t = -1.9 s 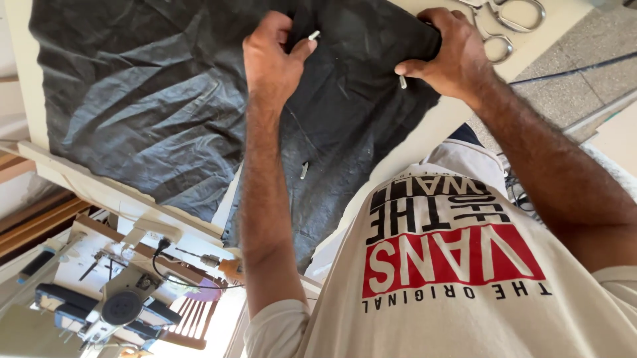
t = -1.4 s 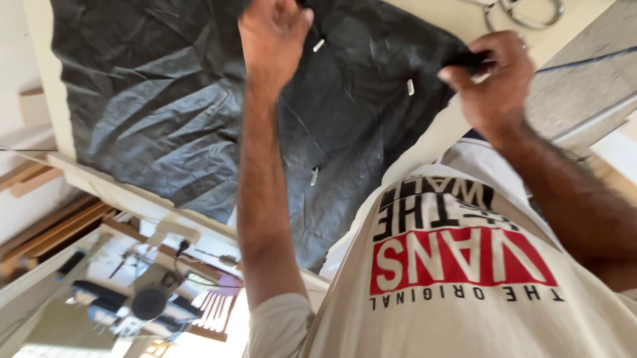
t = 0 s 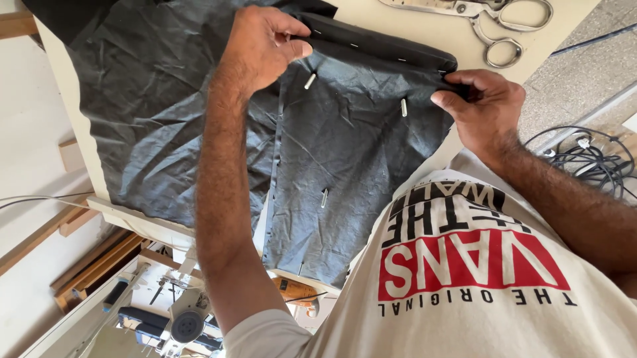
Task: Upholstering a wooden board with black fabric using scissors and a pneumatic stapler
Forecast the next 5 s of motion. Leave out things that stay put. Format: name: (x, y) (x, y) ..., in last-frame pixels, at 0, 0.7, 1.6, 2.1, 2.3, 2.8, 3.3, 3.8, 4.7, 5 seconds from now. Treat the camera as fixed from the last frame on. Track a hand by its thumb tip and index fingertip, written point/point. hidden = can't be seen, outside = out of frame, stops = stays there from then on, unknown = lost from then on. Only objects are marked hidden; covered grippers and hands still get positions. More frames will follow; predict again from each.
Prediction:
board covered in black fabric: (353, 149) (354, 153) (330, 243) (318, 251) (313, 254) (328, 232) (336, 227) (348, 248) (369, 228) (361, 220)
gray pneumatic stapler: hidden hidden (546, 172) (483, 190) (495, 191) (405, 214) (395, 212) (403, 214) (416, 241) (442, 231)
left hand: (311, 46)/(309, 35) (306, 33)/(302, 46) (369, 175)/(335, 165) unknown
right hand: (433, 90)/(446, 80) (440, 73)/(454, 86) (440, 196)/(447, 198) (474, 201)/(489, 172) (509, 206)/(497, 181) (431, 222)/(416, 200) (423, 214)/(423, 198) (433, 214)/(429, 190) (450, 233)/(443, 218) (471, 224)/(450, 203)

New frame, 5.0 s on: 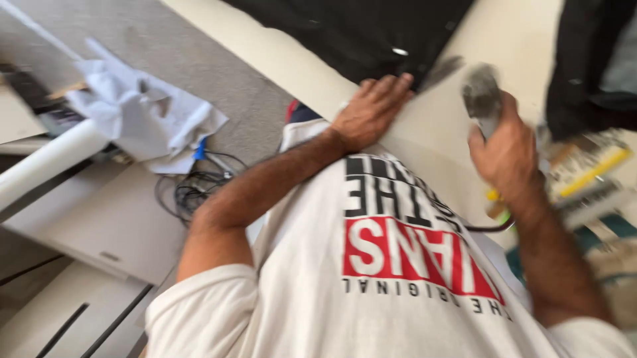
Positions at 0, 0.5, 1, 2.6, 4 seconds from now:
board covered in black fabric: (358, 30) (339, 22) (286, 10) outside outside
gray pneumatic stapler: (483, 97) (471, 129) (467, 148) (467, 148) (496, 127)
left hand: (395, 110)/(411, 91) (396, 107)/(420, 88) outside (424, 28)/(426, 33) (406, 66)/(459, 34)
right hand: (474, 131)/(496, 93) (441, 128)/(454, 110) (455, 90)/(453, 93) (475, 36)/(468, 37) (468, 145)/(475, 147)

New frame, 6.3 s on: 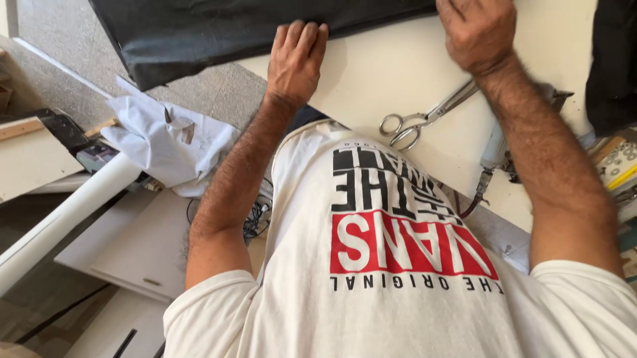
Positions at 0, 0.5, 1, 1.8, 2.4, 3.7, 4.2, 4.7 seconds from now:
board covered in black fabric: (244, 28) (236, 15) (229, 14) (229, 23) (237, 24) (251, 20) (245, 29) (250, 21)
gray pneumatic stapler: (518, 134) (518, 134) (534, 64) (462, 49) (393, 53) (482, 126) stops
left hand: (315, 41)/(323, 26) (325, 63)/(343, 14) (327, 60)/(345, 19) (324, 63)/(347, 24) (333, 66)/(344, 30) (278, 61)/(269, 52) (227, 54)/(217, 49) (225, 43)/(211, 26)
right hand: (445, 1)/outside (483, 81)/(525, 58) (522, 85)/(523, 85) (466, 41)/(462, 53) (402, 53)/(405, 64) (368, 58)/(368, 48) (281, 28)/(276, 16) outside/(281, 13)

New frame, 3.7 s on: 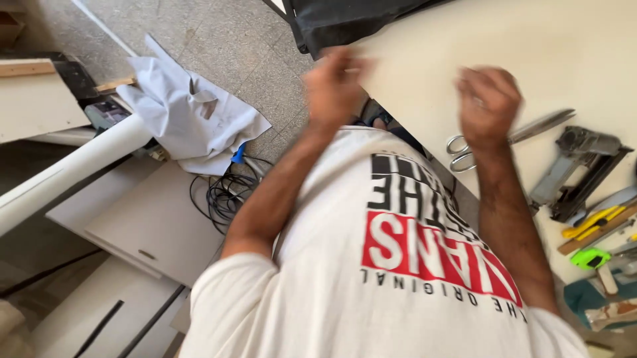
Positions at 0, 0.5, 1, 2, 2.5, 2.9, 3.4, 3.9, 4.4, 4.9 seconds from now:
board covered in black fabric: (353, 18) (343, 25) (350, 18) (351, 12) outside outside (352, 3) (361, 7) (352, 11) (349, 15)
gray pneumatic stapler: (577, 169) (577, 169) (577, 169) (577, 169) (573, 164) (576, 28) (496, 12) (495, 13) (420, 27) (365, 46)
left hand: (367, 63)/(361, 52) (321, 46)/(309, 38) (316, 33)/(309, 14) (315, 72)/(324, 35) (322, 75)/(314, 43) (314, 70)/(316, 43) (315, 74)/(318, 44) (321, 74)/(324, 43) (324, 74)/(327, 45) (327, 92)/(328, 54)
right hand: (456, 79)/(462, 70) (383, 33)/(389, 21) outside/(395, 19) (372, 32)/(369, 23) (530, 180)/(589, 168) (563, 50)/(574, 46) (501, 33)/(506, 36) (500, 25)/(504, 37) (434, 49)/(437, 55) (383, 71)/(389, 74)

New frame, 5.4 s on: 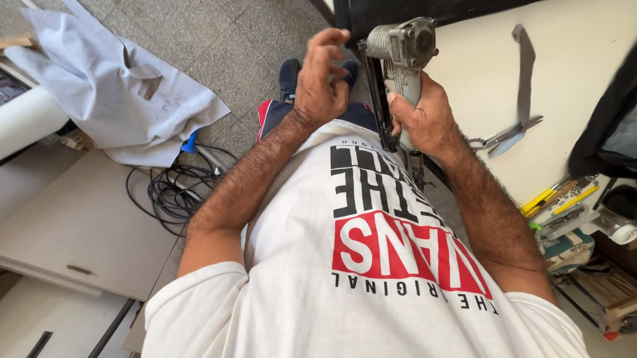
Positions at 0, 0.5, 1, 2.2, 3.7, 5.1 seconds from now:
board covered in black fabric: (398, 10) outside outside (458, 26) outside outside
gray pneumatic stapler: (398, 68) (403, 60) (538, 145) (554, 160) (554, 160) (554, 166)
left hand: (329, 81)/(338, 58) (322, 85)/(327, 62) (323, 69)/(331, 54) (298, 84)/(288, 84) (535, 95)/(551, 85) (516, 103)/(538, 97)
right hand: (391, 94)/(394, 89) (393, 88)/(394, 84) (508, 145)/(555, 138) (446, 84)/(449, 78) (538, 109)/(564, 95) (517, 159)/(566, 163)

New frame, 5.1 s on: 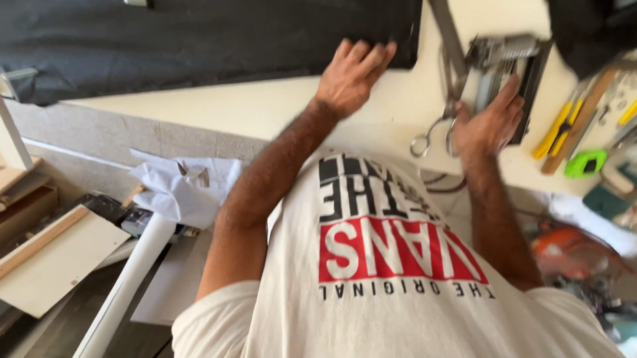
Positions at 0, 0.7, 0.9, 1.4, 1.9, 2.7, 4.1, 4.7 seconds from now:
board covered in black fabric: (209, 42) (210, 55) (205, 54) (164, 65) (166, 76) (173, 91) (202, 72) (224, 68)
gray pneumatic stapler: (506, 80) (446, 90) (444, 89) (457, 51) (430, 59) (378, 76) (349, 60) (347, 64)
left hand: (375, 63)/(392, 42) (388, 55)/(408, 32) (390, 56)/(412, 31) (346, 31)/(351, 2) (324, 81)/(325, 34) (333, 86)/(335, 81) (252, 75)/(252, 33) (267, 70)/(276, 41)
right hand: (460, 94)/(516, 70) (431, 113)/(432, 106) (425, 118)/(430, 105) (448, 75)/(445, 80) (421, 73)/(423, 55) (376, 103)/(377, 84) (348, 93)/(346, 75) (346, 100)/(341, 85)

